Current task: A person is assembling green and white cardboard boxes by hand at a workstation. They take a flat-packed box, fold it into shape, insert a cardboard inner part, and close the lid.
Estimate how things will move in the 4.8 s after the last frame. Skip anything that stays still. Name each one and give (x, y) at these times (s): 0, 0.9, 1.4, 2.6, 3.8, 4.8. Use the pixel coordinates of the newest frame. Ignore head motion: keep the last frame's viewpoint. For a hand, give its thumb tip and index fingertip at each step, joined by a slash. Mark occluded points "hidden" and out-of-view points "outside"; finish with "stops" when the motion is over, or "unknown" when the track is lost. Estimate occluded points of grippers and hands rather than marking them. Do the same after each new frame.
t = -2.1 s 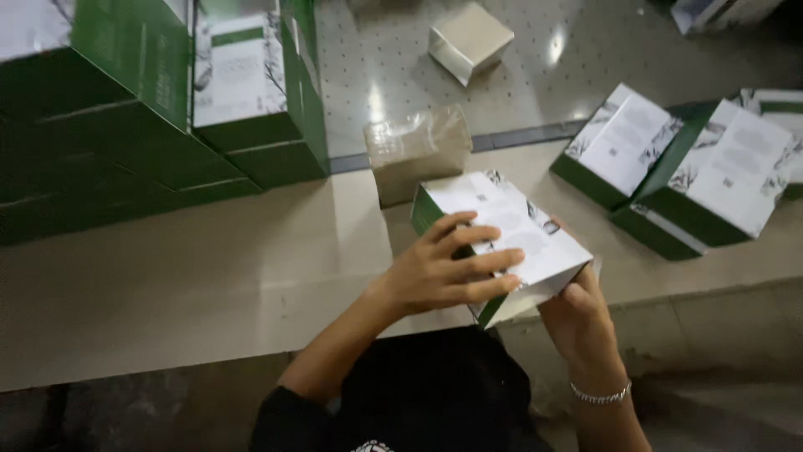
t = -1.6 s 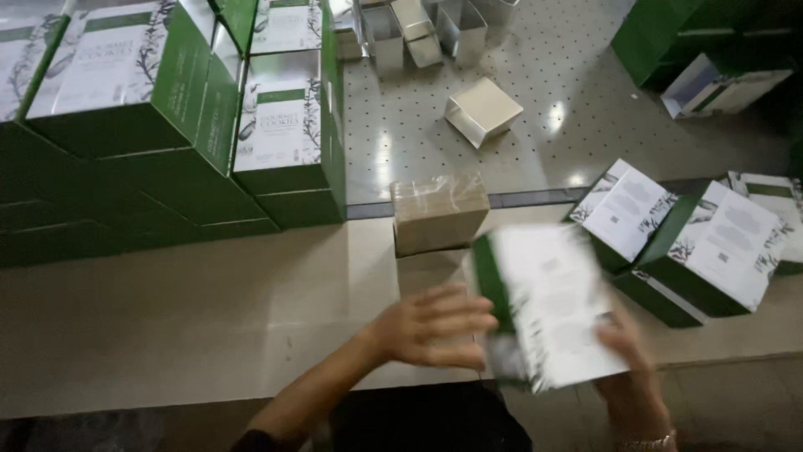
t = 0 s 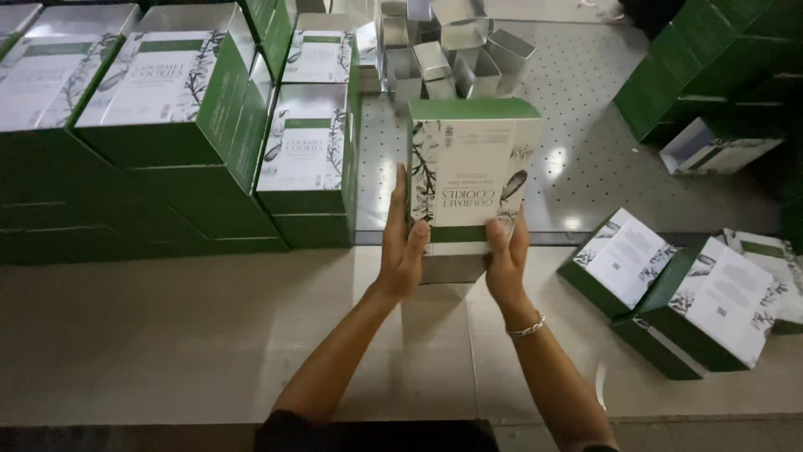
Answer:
green and white cookie box: (472, 173) (474, 209) (461, 239) (461, 241) (471, 240) (466, 246)
left hand: (422, 229)/(399, 172) (417, 269)/(409, 200) (438, 309)/(424, 254) (444, 301)/(422, 247) (441, 289)/(425, 256) (446, 304)/(423, 249)
right hand: (489, 225)/(495, 190) (485, 265)/(502, 226) (461, 291)/(474, 242) (462, 282)/(481, 245) (473, 293)/(464, 278) (480, 284)/(480, 256)

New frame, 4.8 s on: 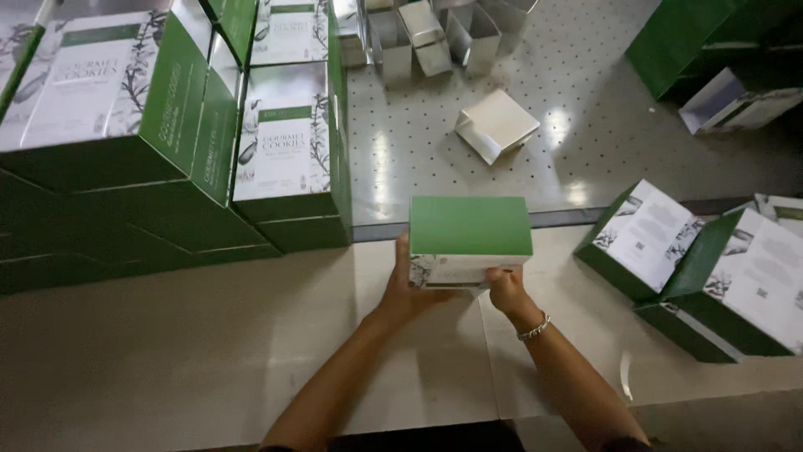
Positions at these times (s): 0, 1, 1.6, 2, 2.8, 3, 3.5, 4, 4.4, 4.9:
green and white cookie box: (469, 240) (461, 251) (463, 242) (466, 258) (497, 276) (497, 276) (500, 273) (498, 264) (499, 276) (498, 289)
left hand: (453, 307)/(422, 248) (421, 297)/(406, 212) (424, 276)/(437, 239) (424, 245)/(439, 219) (481, 300)/(469, 282) (467, 294)/(478, 285) (461, 289)/(485, 284) (450, 283)/(473, 273) (459, 273)/(475, 257) (539, 418)/(513, 325)
right hand: (488, 279)/(485, 248) (509, 281)/(510, 221) (524, 260)/(486, 229) (516, 334)/(521, 279) (525, 297)/(518, 275) (525, 315)/(523, 286) (528, 320)/(519, 286) (491, 307)/(486, 288) (503, 342)/(516, 276) (515, 374)/(497, 342)

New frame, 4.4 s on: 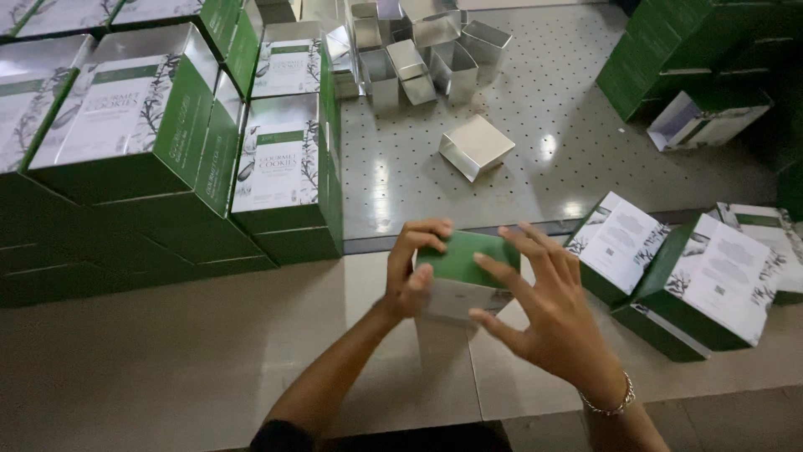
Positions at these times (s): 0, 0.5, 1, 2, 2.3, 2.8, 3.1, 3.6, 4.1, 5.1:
green and white cookie box: (464, 270) (460, 279) (470, 284) (468, 290) (473, 290) (467, 279) (462, 298) (446, 293) (438, 285) (464, 271)
left hand: (428, 268)/(444, 255) (489, 387)/(471, 309) (450, 298)/(446, 288) (450, 322)/(458, 293) (419, 295)/(454, 296) (446, 315)/(458, 251) (452, 287)/(460, 280) (483, 360)/(467, 329) (409, 265)/(425, 264) (444, 319)/(410, 276)
right hand: (470, 331)/(476, 268) (479, 358)/(461, 328) (491, 309)/(496, 283) (494, 323)/(495, 297) (528, 329)/(505, 294) (560, 299)/(493, 243) (504, 321)/(476, 279) (485, 344)/(483, 309) (461, 306)/(471, 229) (481, 311)/(485, 315)

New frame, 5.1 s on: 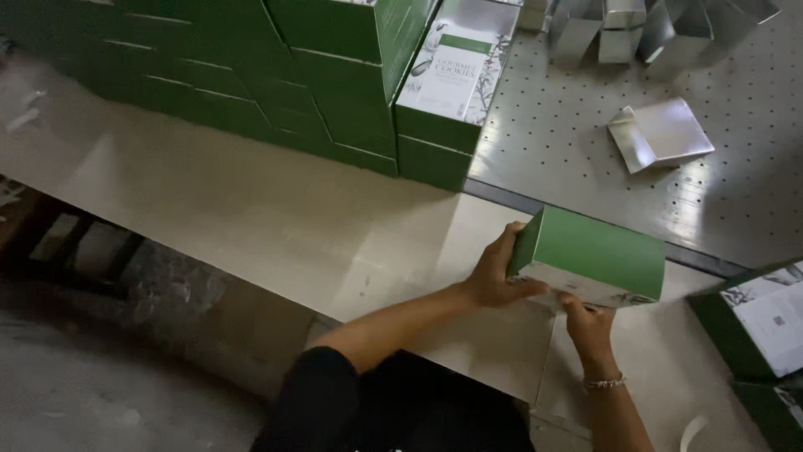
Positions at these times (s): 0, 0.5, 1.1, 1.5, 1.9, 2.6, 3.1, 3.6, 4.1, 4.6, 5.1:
green and white cookie box: (586, 260) (577, 263) (575, 265) (575, 270) (576, 271) (579, 270) (580, 266) (578, 280) (572, 257) (563, 253) (549, 271)
left hand: (552, 296)/(535, 239) (529, 309)/(529, 262) (520, 312)/(534, 255) (522, 311)/(537, 256) (521, 306)/(535, 258) (515, 308)/(530, 254) (516, 273)/(537, 215) (513, 272)/(524, 210) (509, 251)/(548, 190) (499, 264)/(525, 220) (501, 303)/(512, 226)
right hand: (574, 306)/(577, 312) (559, 313)/(564, 295) (543, 325)/(557, 290) (540, 317)/(555, 290) (554, 312)/(560, 289) (540, 320)/(556, 297) (584, 325)/(581, 338) (579, 387)/(559, 369) (641, 304)/(612, 247) (550, 271)/(530, 230) (553, 329)/(597, 272)

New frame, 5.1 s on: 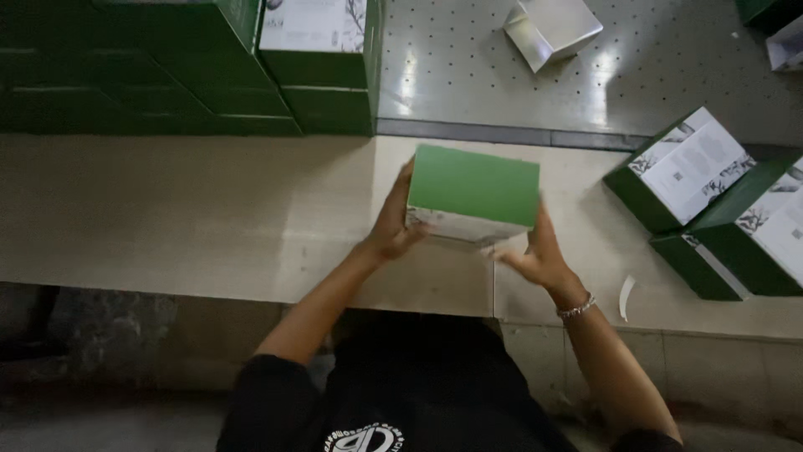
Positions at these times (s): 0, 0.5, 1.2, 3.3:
green and white cookie box: (472, 195) (505, 89) outside hidden
tape-wrapped brown cardboard block: hidden (482, 244) (482, 244) (494, 182)
left hand: (432, 240)/(425, 160) (399, 97)/outside (471, 76)/outside outside
right hand: (490, 249)/(518, 182) (536, 148)/(580, 89) (638, 80)/(699, 11) (580, 164)/(491, 153)

